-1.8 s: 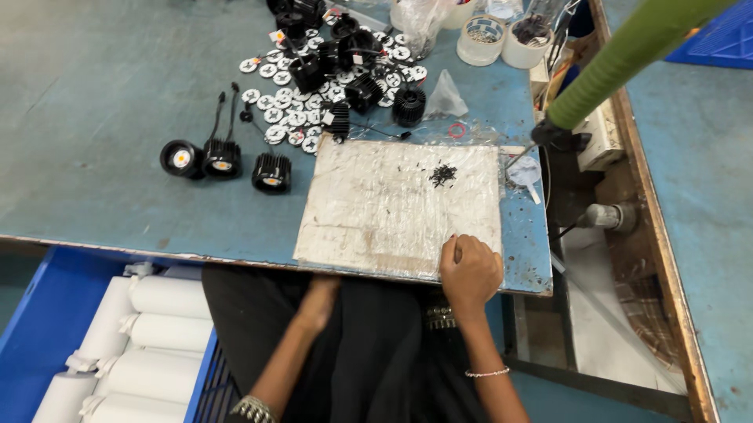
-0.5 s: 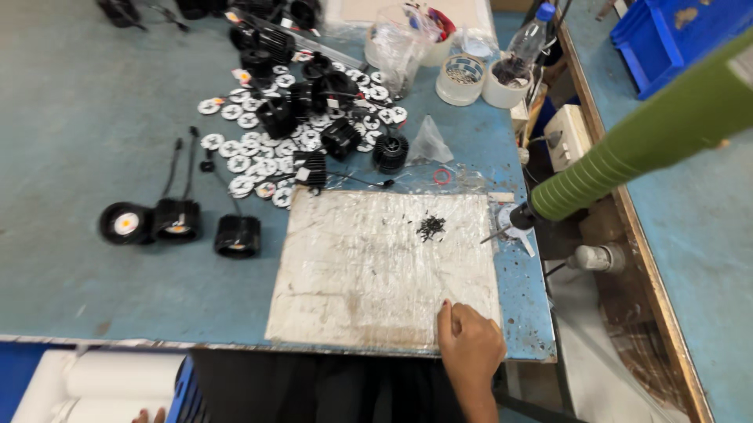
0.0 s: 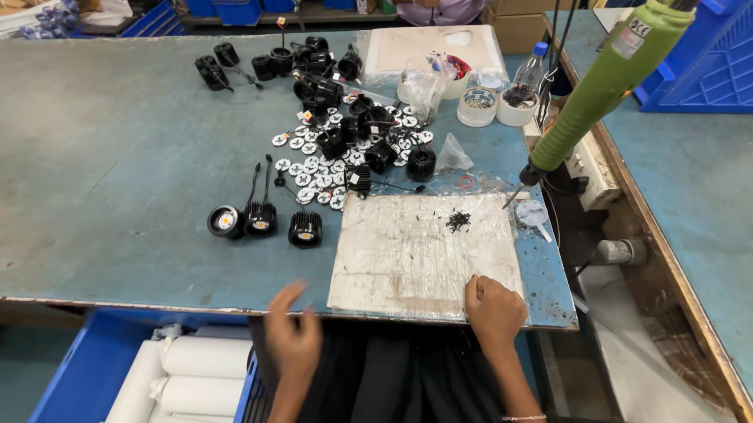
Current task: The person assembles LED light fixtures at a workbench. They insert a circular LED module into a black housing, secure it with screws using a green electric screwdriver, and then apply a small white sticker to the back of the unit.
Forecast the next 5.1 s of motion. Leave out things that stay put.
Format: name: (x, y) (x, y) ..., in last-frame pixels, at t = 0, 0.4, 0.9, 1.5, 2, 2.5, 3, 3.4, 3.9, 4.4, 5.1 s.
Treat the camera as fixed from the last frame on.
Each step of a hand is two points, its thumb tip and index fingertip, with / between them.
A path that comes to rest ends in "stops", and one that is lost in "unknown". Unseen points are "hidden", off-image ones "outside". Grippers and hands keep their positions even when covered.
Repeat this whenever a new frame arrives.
left hand: (307, 310)/(296, 291) (361, 194)/(352, 156) (353, 268)/(351, 257) (351, 274)/(351, 267) (374, 362)/(379, 352) (409, 315)/(415, 307) (431, 332)/(432, 318) (414, 356)/(417, 354) (400, 351)/(396, 345) (338, 374)/(333, 365) (271, 302)/(270, 288)
right hand: (474, 277)/(479, 296) (474, 279)/(479, 297) (477, 279)/(480, 300) (479, 279)/(480, 300) (475, 276)/(477, 297) (478, 276)/(480, 291) (476, 273)/(478, 289) (474, 272)/(477, 289) (477, 272)/(479, 288) (449, 310)/(460, 327) outside/(427, 404)

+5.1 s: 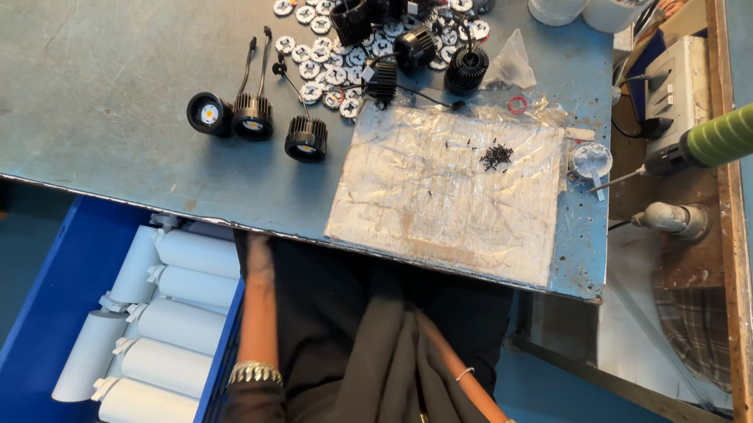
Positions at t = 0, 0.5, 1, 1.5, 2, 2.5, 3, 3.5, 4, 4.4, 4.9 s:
black finned LED housing with cable: (380, 81) (380, 81) (380, 81) (390, 71) (373, 49) (366, 110) (436, 227) (493, 253) (466, 244) (447, 235) (453, 237)
left hand: (272, 221)/(271, 205) (277, 227)/(261, 216) (334, 301)/(337, 293) (404, 93)/(372, 65) (379, 78)/(372, 33) (381, 120)/(355, 82) (425, 195)/(445, 223) (478, 288)/(482, 220) (451, 272)/(473, 250) (454, 254)/(463, 231) (468, 261)/(484, 245)
right hand: (416, 351)/(420, 332) (476, 305)/(479, 291) (563, 320)/(562, 311) (490, 257)/(476, 248) (500, 259)/(492, 246) (412, 205)/(423, 161) (451, 278)/(477, 204) (490, 289)/(504, 232) (474, 266)/(477, 254) (456, 267)/(446, 263) (466, 273)/(443, 280)

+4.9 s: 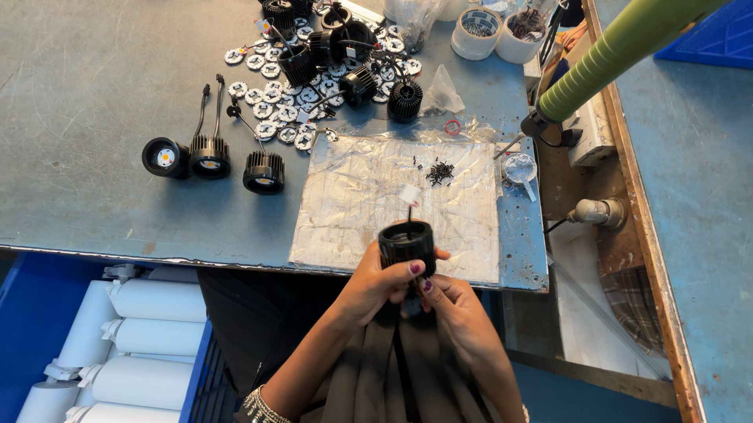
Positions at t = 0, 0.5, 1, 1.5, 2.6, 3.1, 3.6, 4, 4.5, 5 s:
black finned LED housing with cable: (407, 249) (410, 251) (402, 247) (414, 286) (427, 296) (424, 243) (410, 225) (426, 260) (436, 276) (441, 285)
left hand: (420, 267)/(435, 253) (430, 275)/(423, 228) (422, 266)/(414, 223) (421, 325)/(435, 261) (429, 332)/(449, 270) (423, 276)/(430, 217) (427, 254)/(411, 195) (442, 297)/(434, 236) (452, 313)/(440, 246) (449, 326)/(450, 255)
right hand: (424, 282)/(404, 292) (419, 289)/(412, 281) (411, 306)/(410, 310) (422, 314)/(424, 279) (456, 318)/(450, 288) (435, 247)/(431, 237) (459, 231)/(459, 223) (443, 289)/(438, 268) (451, 302)/(448, 289) (457, 316)/(459, 299)

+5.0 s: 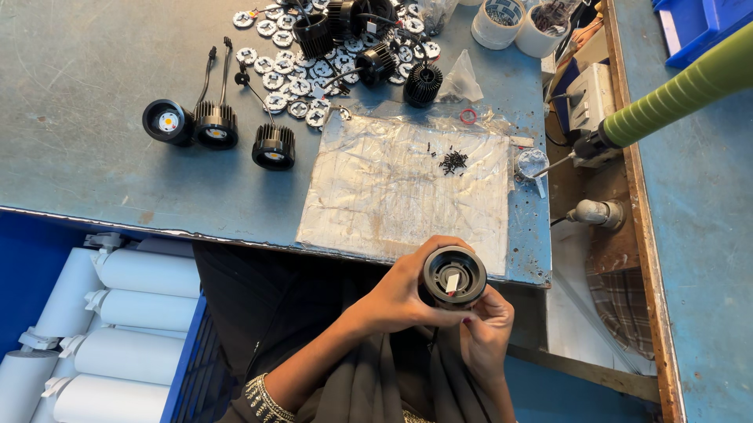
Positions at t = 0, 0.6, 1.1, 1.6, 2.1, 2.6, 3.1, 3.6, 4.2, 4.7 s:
black finned LED housing with cable: (452, 278) (448, 276) (453, 252) (442, 237) (438, 237) (439, 242) (438, 252) (436, 253) (442, 257) (442, 249)
left hand: (466, 323)/(469, 250) (462, 320)/(465, 253) (454, 285)/(472, 234) (444, 245)/(444, 238) (436, 240)/(436, 237) (435, 245)/(438, 241) (436, 253)/(436, 249) (436, 252)/(440, 246) (444, 253)/(448, 246) (439, 251)/(442, 248)
right hand: (461, 309)/(463, 293) (454, 308)/(449, 294) (467, 267)/(459, 252) (458, 240)/(462, 237) (456, 247)/(457, 243) (462, 283)/(456, 280) (362, 321)/(347, 310) (329, 303)/(321, 291) (325, 305)/(315, 293) (338, 319)/(326, 309)

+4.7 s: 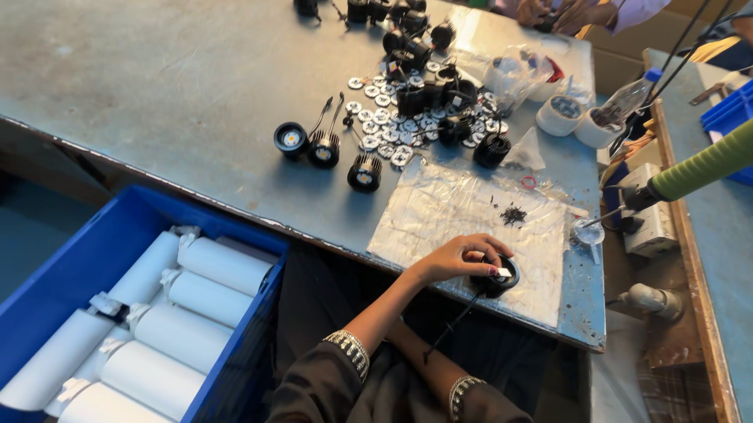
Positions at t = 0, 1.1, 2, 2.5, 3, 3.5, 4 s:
black finned LED housing with cable: (495, 275) (491, 274) (489, 263) stops
small white applicator stick: (594, 251) (594, 251) (594, 251) (594, 251) (594, 251) (589, 231) (580, 226)
left hand: (493, 275)/(495, 274) (490, 273)/(494, 271) (483, 267)/(488, 265) stops
right hand: (370, 344)/(360, 333) (384, 332)/(373, 322) (389, 273)/(388, 262) (472, 333)/(457, 328) (587, 252)/(595, 246) (601, 234)/(605, 229) (587, 223)/(588, 218)

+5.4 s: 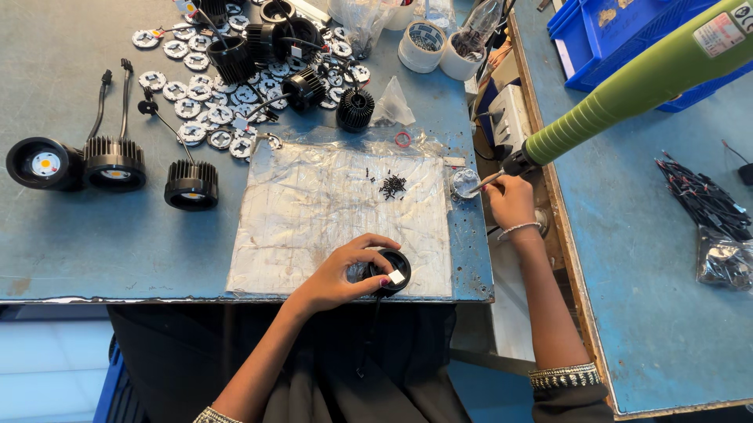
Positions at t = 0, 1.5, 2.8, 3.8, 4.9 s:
small white applicator stick: (478, 187) (401, 284) (406, 285) stops
right hand: (488, 185)/(488, 182) (417, 301)/(411, 291) (424, 299)/(422, 290) (426, 298)/(423, 286) (426, 301)/(422, 294)

